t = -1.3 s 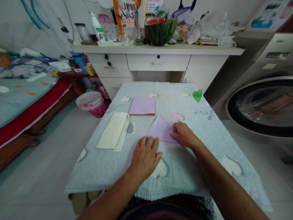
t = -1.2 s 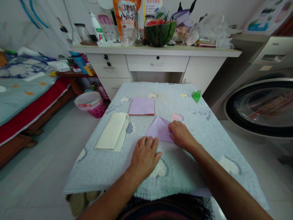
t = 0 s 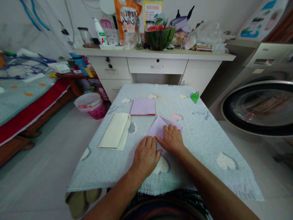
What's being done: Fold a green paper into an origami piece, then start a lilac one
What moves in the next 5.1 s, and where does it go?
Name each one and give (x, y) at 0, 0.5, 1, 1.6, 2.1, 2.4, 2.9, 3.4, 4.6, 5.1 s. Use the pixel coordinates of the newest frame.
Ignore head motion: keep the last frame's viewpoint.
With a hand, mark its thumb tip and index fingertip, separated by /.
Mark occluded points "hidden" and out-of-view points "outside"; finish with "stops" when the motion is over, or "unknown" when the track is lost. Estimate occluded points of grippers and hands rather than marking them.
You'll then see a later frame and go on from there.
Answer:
lilac origami paper sheet: (161, 128) (163, 130) (164, 130) (166, 130) (166, 129) (168, 127) (171, 121) (166, 126) stops
left hand: (159, 151)/(157, 141) (159, 150)/(158, 139) (159, 150)/(158, 139) (158, 150)/(158, 139) (165, 140)/(168, 129) (168, 141)/(172, 132) (159, 137)/(164, 137) (155, 140)/(160, 140) (153, 140)/(157, 132) (154, 139)/(155, 137)
right hand: (156, 136)/(164, 130) (168, 139)/(170, 132) (178, 141)/(177, 134) (182, 126)/(181, 124) (177, 126)/(175, 122) (179, 125)/(178, 120) (186, 124)/(184, 117) (166, 139)/(165, 131) (165, 142)/(165, 140) (165, 140)/(166, 142)

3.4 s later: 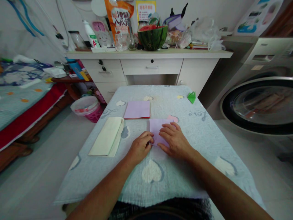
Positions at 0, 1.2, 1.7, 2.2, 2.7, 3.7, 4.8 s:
left hand: (148, 145)/(153, 145) (147, 144)/(151, 136) (148, 144)/(148, 142) stops
right hand: (159, 144)/(158, 135) (160, 147)/(160, 144) (159, 144)/(161, 146) (169, 142)/(167, 143) (166, 138)/(169, 139) (170, 136)/(167, 129) (173, 136)/(172, 130)

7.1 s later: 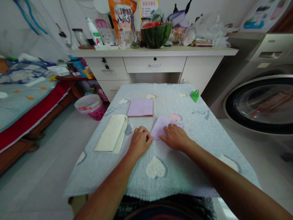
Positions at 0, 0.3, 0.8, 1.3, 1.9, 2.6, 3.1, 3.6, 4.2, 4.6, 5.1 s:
right hand: (159, 136)/(166, 132) (158, 136)/(165, 131) (159, 136)/(165, 131) (160, 137)/(161, 134) (159, 138)/(160, 136) (155, 138)/(157, 135) (154, 138)/(157, 135) (154, 138)/(157, 135) (154, 138)/(157, 135) (153, 138)/(157, 135) (158, 138)/(155, 126)

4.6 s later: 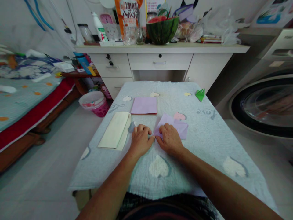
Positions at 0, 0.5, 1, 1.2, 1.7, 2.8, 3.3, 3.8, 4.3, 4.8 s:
lilac origami paper sheet: (170, 125) (169, 125) (168, 127) (168, 128) (170, 128) (171, 125) (175, 116) (172, 125) (172, 124) (171, 126)
left hand: (153, 136)/(151, 134) (153, 136)/(151, 135) (153, 136)/(151, 135) (153, 136)/(151, 135) (152, 136)/(151, 135) (157, 133)/(157, 132) (157, 133)/(156, 121) (160, 138)/(165, 136) (161, 137)/(164, 138) (158, 138)/(160, 138)
right hand: (157, 136)/(160, 133) (161, 137)/(158, 125) (173, 136)/(169, 122) (179, 136)/(176, 122) (191, 130)/(188, 122) (184, 128)/(183, 128) (185, 132)/(181, 131) (178, 135)/(175, 135) (180, 135)/(179, 134) (173, 141)/(168, 140)

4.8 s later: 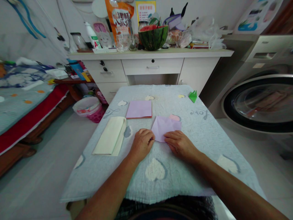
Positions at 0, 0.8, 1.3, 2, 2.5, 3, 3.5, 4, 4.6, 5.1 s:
left hand: (153, 141)/(155, 141) (148, 139)/(151, 140) (148, 140)/(150, 140) (148, 144)/(154, 134) (150, 140)/(156, 133) (146, 144)/(153, 137) (149, 141)/(151, 141) stops
right hand: (168, 143)/(163, 142) (175, 144)/(168, 142) (169, 146)/(165, 146) (168, 151)/(170, 149) (171, 153)/(170, 151) (171, 149)/(171, 150) (170, 147)/(168, 147) (170, 142)/(168, 142) (172, 140)/(171, 139) (171, 138)/(175, 141)

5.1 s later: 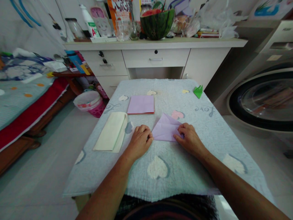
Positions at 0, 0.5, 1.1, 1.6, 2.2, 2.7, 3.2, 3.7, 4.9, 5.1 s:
right hand: (174, 135)/(179, 138) (176, 133)/(179, 137) (177, 137)/(179, 139) (178, 134)/(180, 138) (179, 135)/(181, 137) (180, 135)/(181, 132) (175, 138)/(172, 141) (170, 140)/(168, 140) (167, 149)/(163, 140) (168, 149)/(163, 140)

